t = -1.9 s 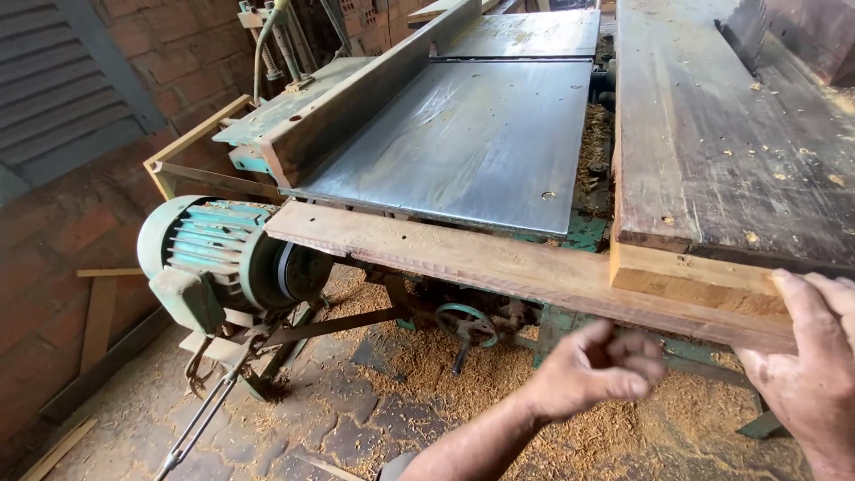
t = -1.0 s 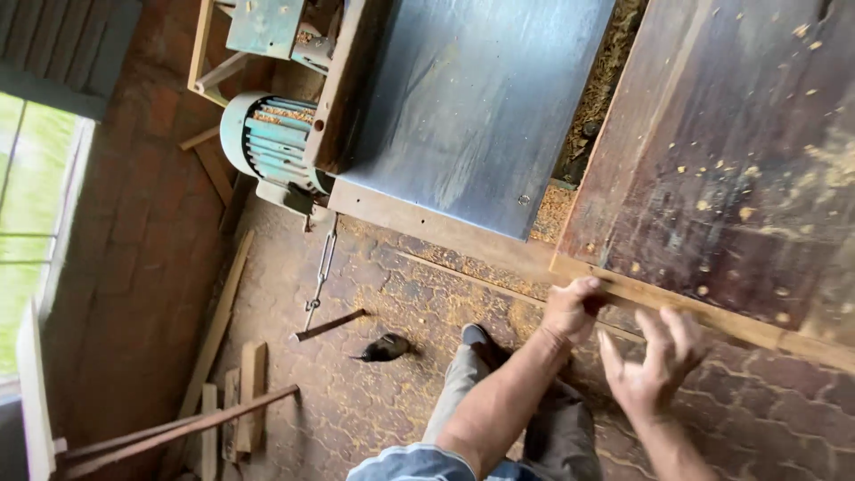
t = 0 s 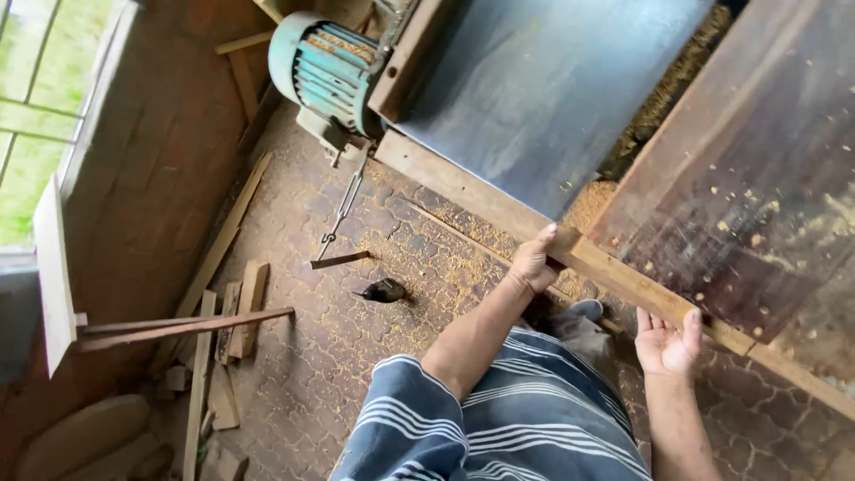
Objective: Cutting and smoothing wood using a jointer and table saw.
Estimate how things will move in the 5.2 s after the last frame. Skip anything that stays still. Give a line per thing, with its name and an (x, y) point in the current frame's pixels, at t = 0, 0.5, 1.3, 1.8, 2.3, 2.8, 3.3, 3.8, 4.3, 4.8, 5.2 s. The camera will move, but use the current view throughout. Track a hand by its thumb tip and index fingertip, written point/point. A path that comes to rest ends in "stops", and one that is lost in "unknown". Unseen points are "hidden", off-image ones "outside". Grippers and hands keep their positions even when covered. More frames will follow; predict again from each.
tapered wooden board with small holes: (545, 234) (550, 239) (553, 242) (550, 242) (548, 240) (549, 241) stops
left hand: (555, 229)/(565, 229) (557, 249)/(559, 248) (556, 251)/(559, 251) (559, 257)/(562, 257) (557, 258)/(561, 258) (558, 260)/(562, 257) (563, 259)/(566, 252) (558, 258)/(560, 257) (561, 257)/(561, 257) (565, 258)/(569, 258) (568, 258)/(569, 260)
right hand: (696, 317)/(679, 299) (702, 327)/(680, 305) (704, 324)/(687, 311) (704, 323)/(690, 305) (706, 320)/(690, 299) (709, 324)/(691, 302) (710, 322)/(697, 305) (709, 323)/(695, 309) (709, 323)/(695, 308) (710, 322)/(696, 302) (712, 321)/(695, 299)

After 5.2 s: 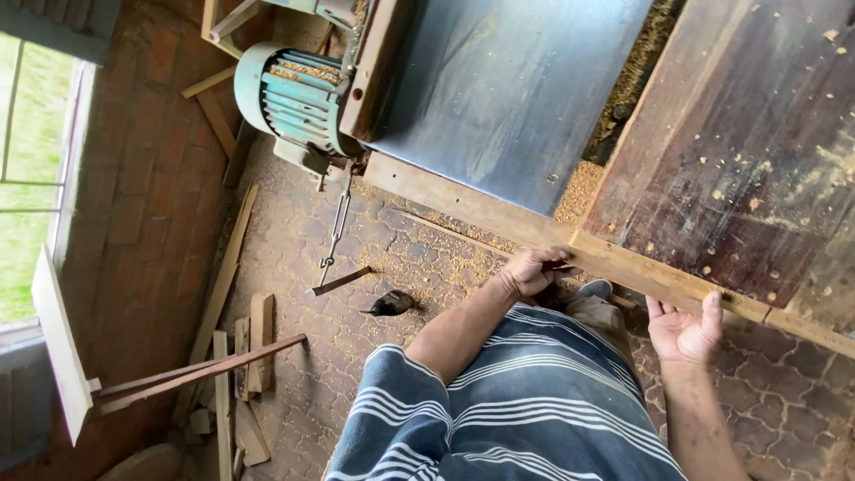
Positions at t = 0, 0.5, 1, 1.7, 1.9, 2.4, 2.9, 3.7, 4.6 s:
tapered wooden board with small holes: (545, 235) (545, 234) (539, 232) (542, 232) (543, 233) (546, 229) (534, 238) (455, 325) (399, 383)
left hand: (561, 252)/(562, 253) (562, 251)/(565, 254) (564, 251)/(566, 253) (566, 250)/(571, 253) (566, 249)/(571, 254) (572, 246)/(578, 249) (549, 250)/(554, 252) (464, 327)/(474, 326) (408, 384)/(418, 384)
right hand: (714, 295)/(694, 273) (719, 293)/(692, 274) (719, 292)/(689, 276) (725, 293)/(685, 279) (725, 293)/(684, 282) (724, 292)/(679, 282) (711, 301)/(664, 296) (666, 364)/(676, 366) (595, 410)/(605, 416)

